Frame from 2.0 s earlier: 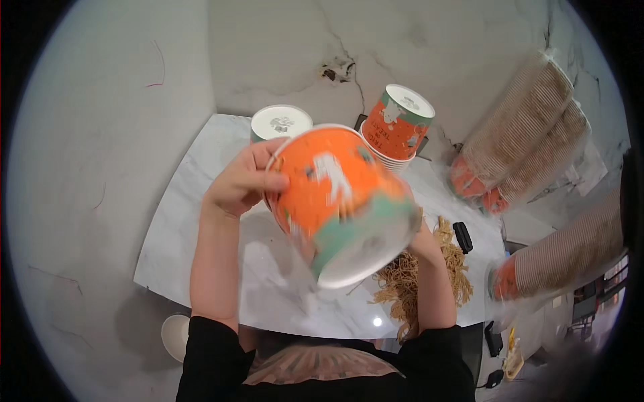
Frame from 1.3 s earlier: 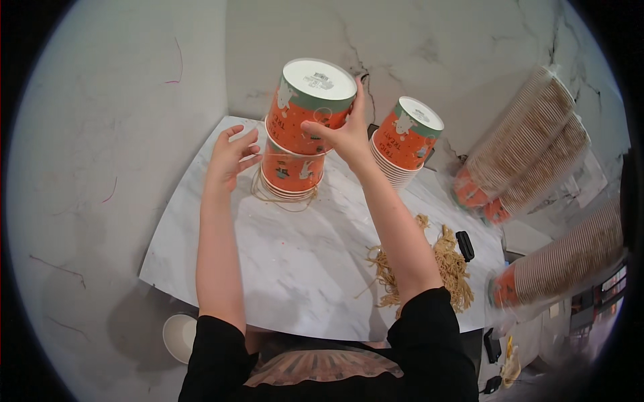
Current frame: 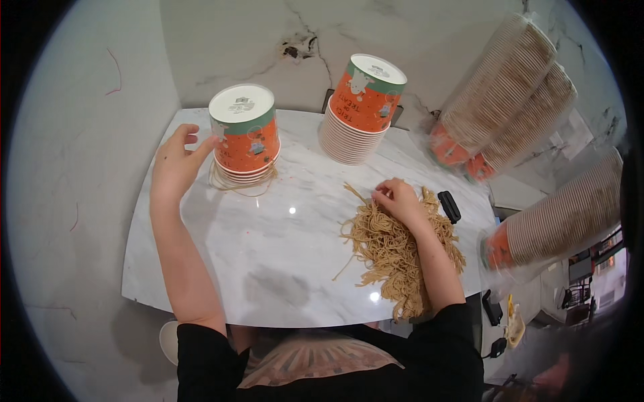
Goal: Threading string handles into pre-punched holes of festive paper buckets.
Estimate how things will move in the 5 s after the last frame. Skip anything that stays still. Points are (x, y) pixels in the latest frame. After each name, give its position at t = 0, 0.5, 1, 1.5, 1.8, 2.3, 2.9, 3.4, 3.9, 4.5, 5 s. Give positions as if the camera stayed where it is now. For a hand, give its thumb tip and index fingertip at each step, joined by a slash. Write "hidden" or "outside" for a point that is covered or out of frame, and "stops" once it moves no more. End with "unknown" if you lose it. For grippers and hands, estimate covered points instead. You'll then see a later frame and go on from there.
orange Halloween paper bucket: (368, 93) (366, 93) (365, 92) (369, 80) (377, 31) (332, 154) (322, 151) (319, 170) (323, 159) (338, 197) (336, 206)
piece of tan twine: hidden hidden hidden hidden hidden hidden (335, 269) (333, 225) (330, 157) (341, 161) (331, 167)
left hand: (214, 137)/(194, 131) (247, 152)/(232, 144) (267, 161)/(251, 151) (263, 162)/(249, 153) (269, 132)/(263, 118) (304, 157)/(296, 120) (297, 153)/(293, 123) (308, 163)/(303, 130) (296, 162)/(293, 132) (327, 182)/(332, 157) (325, 166)/(336, 170)
right hand: (375, 195)/(379, 192) (378, 90)/(386, 78) (379, 73)/(385, 59) (387, 66)/(392, 60) (430, 56)/(437, 49) (373, 184)/(367, 182) (342, 265)/(340, 261) (327, 85)/(317, 60) (343, 147)/(335, 126) (343, 160)/(337, 155) (339, 169)/(335, 160)

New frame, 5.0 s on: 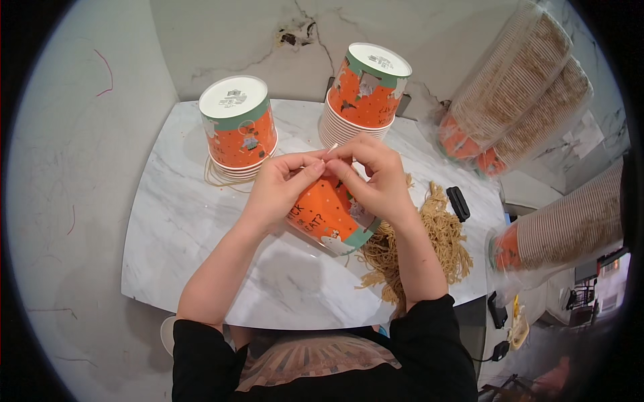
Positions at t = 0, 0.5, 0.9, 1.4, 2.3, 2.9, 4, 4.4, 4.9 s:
orange Halloween paper bucket: (332, 206) (335, 206) (331, 208) (336, 201) (333, 194) (323, 211) (307, 232) (335, 246) (335, 253)
piece of tan twine: (327, 164) (332, 168) (327, 169) (340, 162) (339, 159) (331, 168) (324, 180) (317, 189) (323, 175)
left hand: (320, 162)/(333, 167) (323, 164)/(331, 171) (319, 168)/(327, 169) (320, 177)/(325, 155) (318, 192)/(329, 155) (324, 171)/(332, 172) (316, 173)/(315, 168) (311, 159)/(323, 185) (310, 158)/(324, 164)
right hand: (335, 166)/(331, 156) (340, 170)/(340, 163) (333, 169)/(330, 159) (347, 164)/(350, 158) (345, 163)/(350, 157) (339, 167)/(336, 161) (325, 190)/(325, 174) (329, 194)/(326, 188) (335, 191)/(336, 185)

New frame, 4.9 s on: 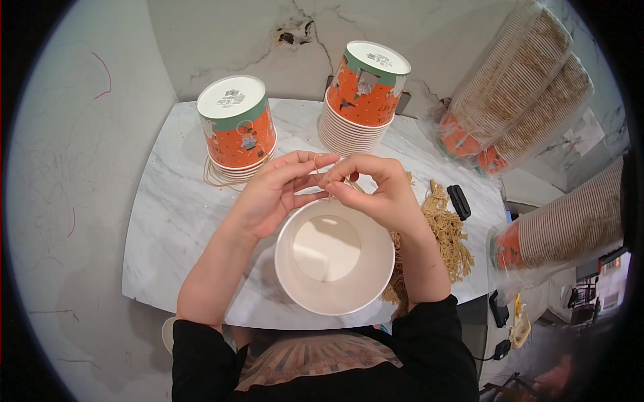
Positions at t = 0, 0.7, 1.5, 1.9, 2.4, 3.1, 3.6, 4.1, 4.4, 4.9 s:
piece of tan twine: (321, 175) (320, 181) (316, 184) (316, 189) (320, 180) (314, 187) (319, 187) (320, 193) (316, 196) (316, 190)
left hand: (308, 157)/(322, 164) (315, 167)/(317, 166) (311, 178)/(311, 176) (309, 180)/(305, 174) (308, 181)/(306, 161) (313, 188)/(313, 167) (308, 187)/(314, 167) (316, 182)/(315, 168) (314, 183)/(312, 170) (311, 188)/(311, 172)
right hand: (333, 191)/(335, 184) (328, 179)/(328, 178) (322, 183)/(321, 181) (319, 187)/(319, 182) (324, 179)/(326, 173) (320, 192)/(320, 181) outside/(374, 395) (325, 285)/(337, 269) (311, 209)/(327, 194) (321, 199)/(323, 194)

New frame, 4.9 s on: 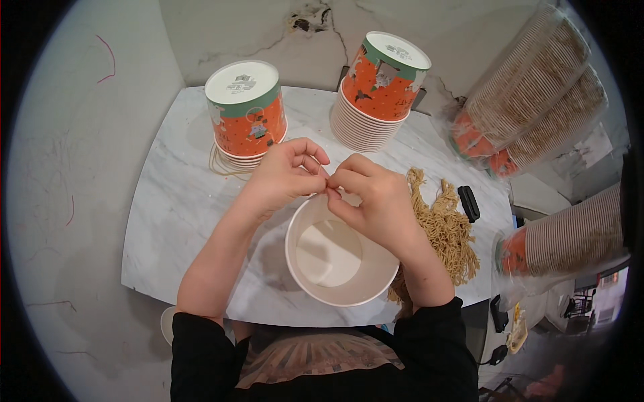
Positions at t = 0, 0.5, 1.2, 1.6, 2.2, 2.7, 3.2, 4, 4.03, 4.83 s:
left hand: (323, 182)/(323, 164) (322, 167)/(315, 159) (322, 170)/(314, 161) (326, 171)/(316, 161) (322, 168)/(314, 155) (318, 186)/(318, 163) (325, 175)/(318, 160) (332, 170)/(318, 157) (332, 170)/(317, 156) (328, 171)/(313, 162)
right hand: (334, 194)/(336, 189) (338, 181)/(338, 175) (329, 192)/(334, 183) (334, 190)/(339, 183) (335, 191)/(337, 184) (333, 194)/(334, 188) (337, 183)/(335, 175) (340, 167)/(338, 168) (339, 167)/(338, 168) (336, 173)/(337, 175)

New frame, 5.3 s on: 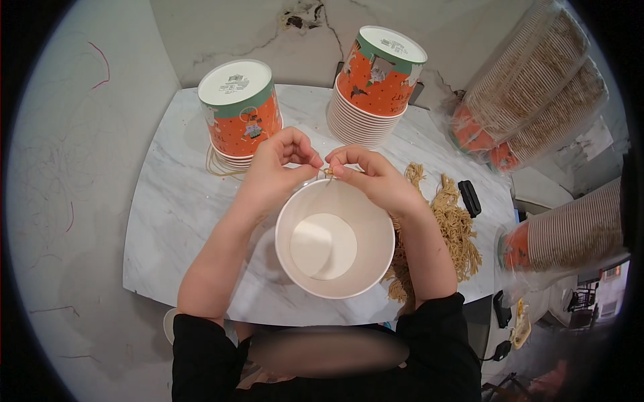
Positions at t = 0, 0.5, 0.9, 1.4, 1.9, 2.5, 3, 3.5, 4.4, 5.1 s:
piece of tan twine: (328, 173) (325, 176) (321, 176) (321, 174) (324, 177) (321, 181) (319, 180) (315, 177) (328, 176) (333, 166)
left hand: (315, 168)/(307, 155) (326, 170)/(306, 158) (318, 167)/(304, 153) (313, 164)/(302, 153) (318, 173)/(308, 153) (313, 171)/(304, 155) (310, 176)/(304, 154) (313, 163)/(301, 147) (319, 148)/(308, 139) (328, 167)/(316, 147)
right hand: (333, 168)/(330, 169) (329, 171)/(330, 168) (326, 182)/(330, 177) (331, 175)/(334, 175) (330, 179)/(333, 181) (328, 186)/(333, 186) (326, 182)/(330, 185) (326, 187)/(329, 188) (334, 167)/(328, 154) (344, 152)/(341, 153)

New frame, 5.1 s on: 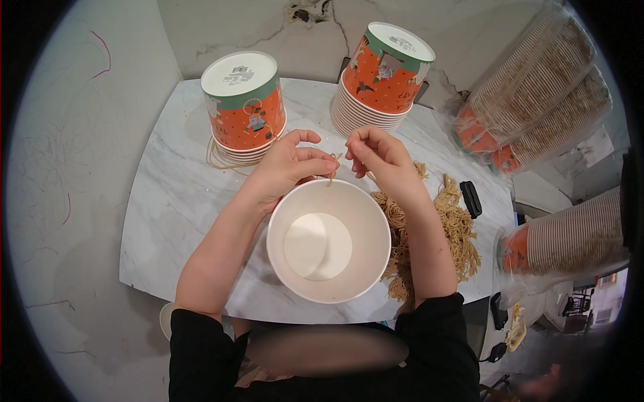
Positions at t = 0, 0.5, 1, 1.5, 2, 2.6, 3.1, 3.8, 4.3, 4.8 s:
orange Halloween paper bucket: (328, 241) (327, 245) (325, 243) (325, 244) (324, 244) (320, 248) (318, 247) (325, 250) stops
left hand: (331, 163)/(319, 142) (333, 167)/(318, 146) (329, 166)/(313, 147) (327, 158)/(314, 148) (332, 167)/(317, 153) (321, 171)/(319, 161) (310, 184)/(312, 169) (309, 198)/(318, 185) (304, 200)/(316, 186) (302, 203)/(315, 186)
right hand: (348, 149)/(345, 149) (340, 159)/(341, 159) (338, 156)/(339, 158) (336, 164)/(325, 154) (341, 163)/(338, 156) (341, 157)/(341, 151) (348, 150)/(349, 146) (348, 151)/(350, 148) (345, 152)/(347, 149) (345, 154)/(345, 151)

